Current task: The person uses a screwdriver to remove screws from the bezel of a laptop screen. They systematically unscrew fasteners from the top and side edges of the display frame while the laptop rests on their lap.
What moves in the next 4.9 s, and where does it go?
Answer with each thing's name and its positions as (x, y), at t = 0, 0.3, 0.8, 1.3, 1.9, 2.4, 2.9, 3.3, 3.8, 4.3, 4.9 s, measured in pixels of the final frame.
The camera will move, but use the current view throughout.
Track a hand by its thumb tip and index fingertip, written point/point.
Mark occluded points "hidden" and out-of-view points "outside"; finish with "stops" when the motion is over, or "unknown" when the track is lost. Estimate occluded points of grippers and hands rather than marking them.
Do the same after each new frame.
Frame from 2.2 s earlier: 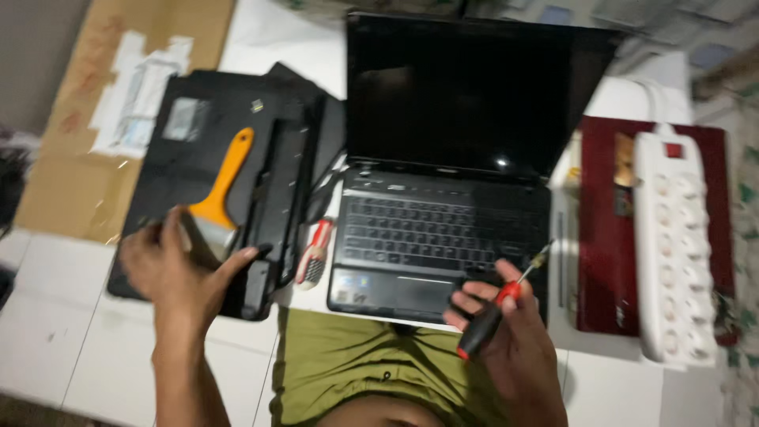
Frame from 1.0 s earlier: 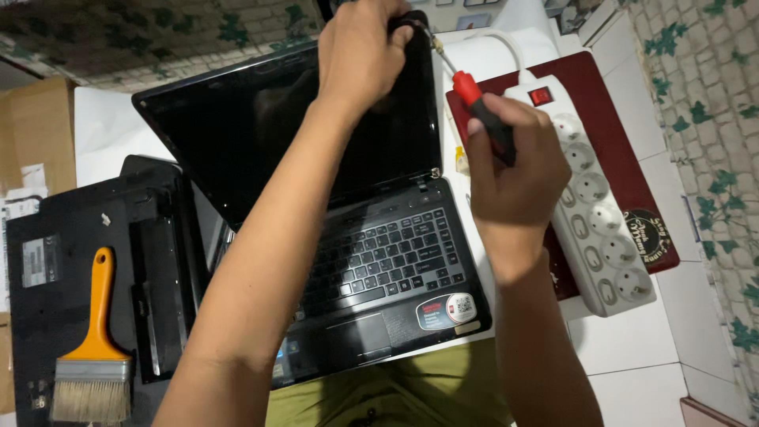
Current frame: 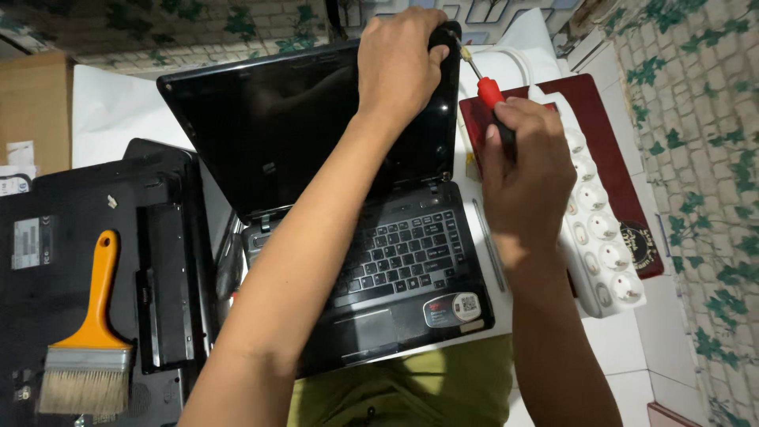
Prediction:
red and black screwdriver: (490, 94) (490, 86) (486, 43) (496, 69) (497, 74) (499, 71) (483, 73) (493, 73) (488, 69) (487, 70) (490, 64)
left hand: (444, 47)/(444, 14) (443, 47)/(446, 21) (445, 48)/(446, 26) (447, 48)/(447, 17) (446, 47)/(449, 21) (445, 48)/(447, 36) (449, 49)/(450, 19) (434, 48)/(449, 30) (430, 49)/(445, 32) (438, 50)/(445, 23) (439, 49)/(447, 20)
right hand: (497, 125)/(498, 110) (497, 122)/(490, 106) (507, 31)/(512, 57) (515, 103)/(516, 96) (511, 106)/(511, 97) (522, 71)/(513, 83) (516, 111)/(504, 103) (490, 64)/(527, 110) (493, 59)/(519, 105) (495, 75)/(514, 87) (499, 77)/(519, 81)

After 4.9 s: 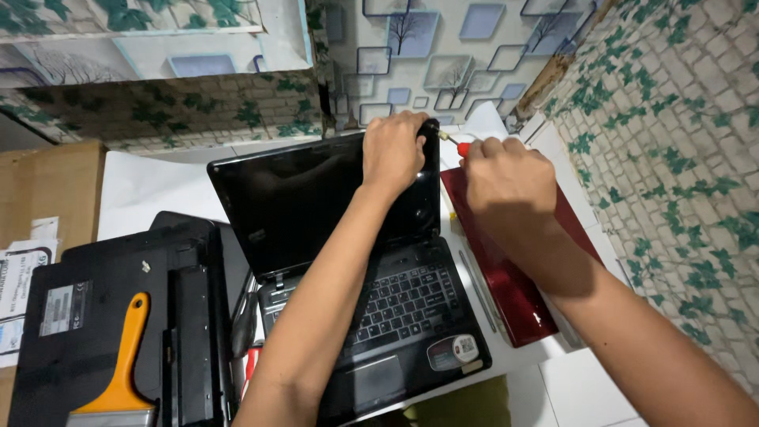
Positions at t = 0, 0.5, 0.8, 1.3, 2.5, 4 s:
red and black screwdriver: (464, 149) (457, 142) (453, 137) (459, 129) stops
left hand: (423, 138)/(427, 118) (423, 137)/(426, 116) (433, 140)/(440, 115) (417, 135)/(421, 103) (418, 135)/(423, 119) (440, 136)/(446, 107)
right hand: (471, 159)/(486, 161) (457, 155)/(462, 157) (462, 137)/(469, 128) (457, 147)/(487, 137) (465, 147)/(473, 147) (462, 136)/(488, 147)

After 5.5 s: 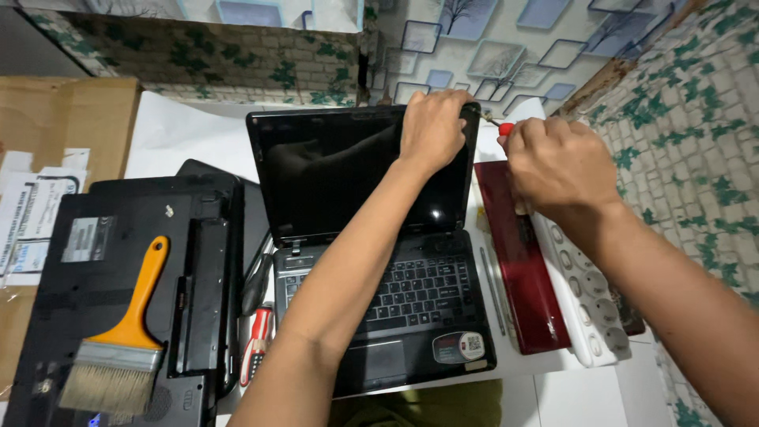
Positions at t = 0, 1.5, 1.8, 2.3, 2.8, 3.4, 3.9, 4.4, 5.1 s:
left hand: (464, 122)/(472, 101) (460, 122)/(462, 119) (457, 122)/(460, 122) (449, 121)/(457, 121) (451, 121)/(460, 118) (453, 122)/(464, 120) (452, 119)/(463, 118) (451, 118)/(468, 111) (427, 168)/(431, 136)
right hand: (525, 151)/(528, 135) (532, 146)/(519, 155) (524, 149)/(521, 134) (504, 148)/(515, 135) (505, 155)/(525, 155) (507, 133)/(542, 174) (531, 138)/(538, 164) (533, 150)/(533, 134) (515, 119)/(534, 129)

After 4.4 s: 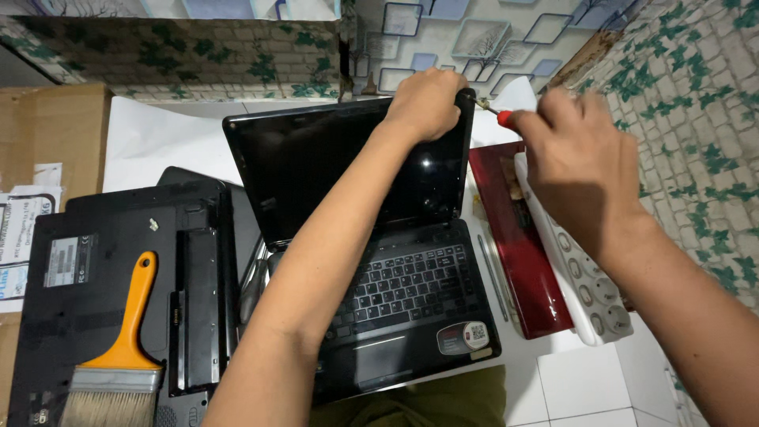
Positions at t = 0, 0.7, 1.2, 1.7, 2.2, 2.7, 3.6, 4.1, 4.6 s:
red and black screwdriver: (505, 119) (501, 110) (510, 110) (509, 109) (514, 105) (510, 100) (515, 111) (517, 112) (523, 113)
left hand: (440, 106)/(457, 97) (420, 161)/(422, 128) (394, 321)/(375, 288) (397, 323)/(379, 289) (406, 273)/(397, 243) (459, 77)/(452, 81) (454, 78)/(466, 95) (455, 81)/(466, 89) (451, 85)/(482, 85)
right hand: (529, 136)/(527, 120) (508, 106)/(529, 115) (530, 128)/(538, 96) (514, 115)/(518, 72) (524, 112)/(534, 61) (538, 96)/(540, 87) (542, 123)/(549, 89) (537, 133)/(545, 82) (535, 129)/(547, 75)

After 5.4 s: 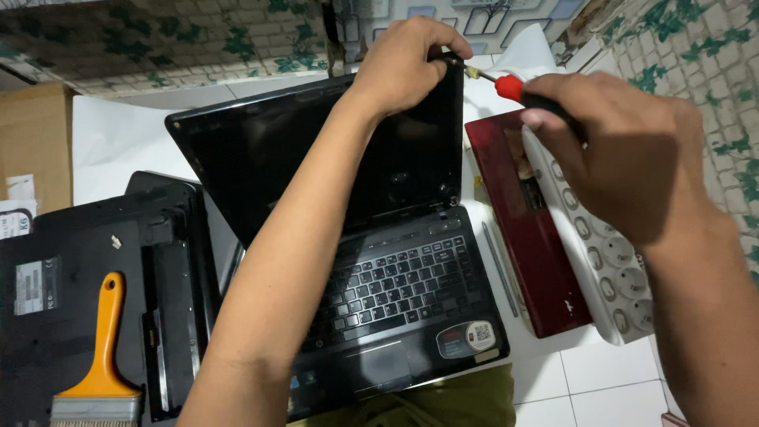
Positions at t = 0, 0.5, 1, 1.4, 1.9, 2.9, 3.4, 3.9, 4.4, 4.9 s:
red and black screwdriver: (512, 89) (515, 96) (518, 97) (525, 99) (519, 101) (513, 104) (515, 107) (518, 114) (557, 222) (518, 288)
left hand: (436, 64)/(467, 55) (438, 64)/(466, 56) (438, 64)/(465, 55) (441, 66)/(462, 55) (443, 65)/(461, 54) (443, 66)/(459, 54) (440, 66)/(461, 57) (442, 64)/(459, 55) (426, 67)/(448, 54) (436, 65)/(444, 56)
right hand: (527, 121)/(532, 80) (539, 141)/(524, 117) (534, 131)/(543, 97) (542, 125)/(549, 103) (536, 126)/(542, 104) (524, 119)/(537, 113) (524, 128)/(537, 114) (534, 138)/(542, 103) (557, 258)/(578, 227) (522, 315)/(532, 288)

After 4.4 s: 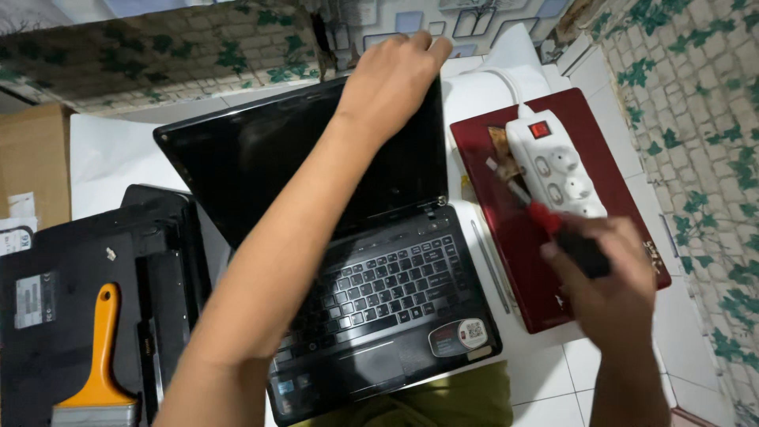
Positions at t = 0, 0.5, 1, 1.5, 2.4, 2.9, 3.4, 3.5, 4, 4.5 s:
red and black screwdriver: (544, 217) (511, 284) (502, 240) (479, 131) (472, 133) (477, 129) (477, 210) (478, 222) (476, 292) (438, 352)
left hand: (409, 70)/(430, 57) (419, 68)/(426, 59) (412, 69)/(427, 52) (419, 68)/(429, 58) (420, 64)/(433, 51) (421, 64)/(434, 53) (407, 63)/(429, 56) (406, 62)/(430, 54) (400, 209)/(385, 210) (372, 358)/(365, 358)
right hand: (546, 252)/(565, 220) (515, 311)/(524, 283) (511, 258)/(503, 257) (494, 151)/(487, 138) (487, 154)/(479, 143) (488, 148)/(484, 137) (488, 227)/(479, 215) (489, 242)/(481, 228) (491, 313)/(480, 295) (457, 382)/(451, 351)

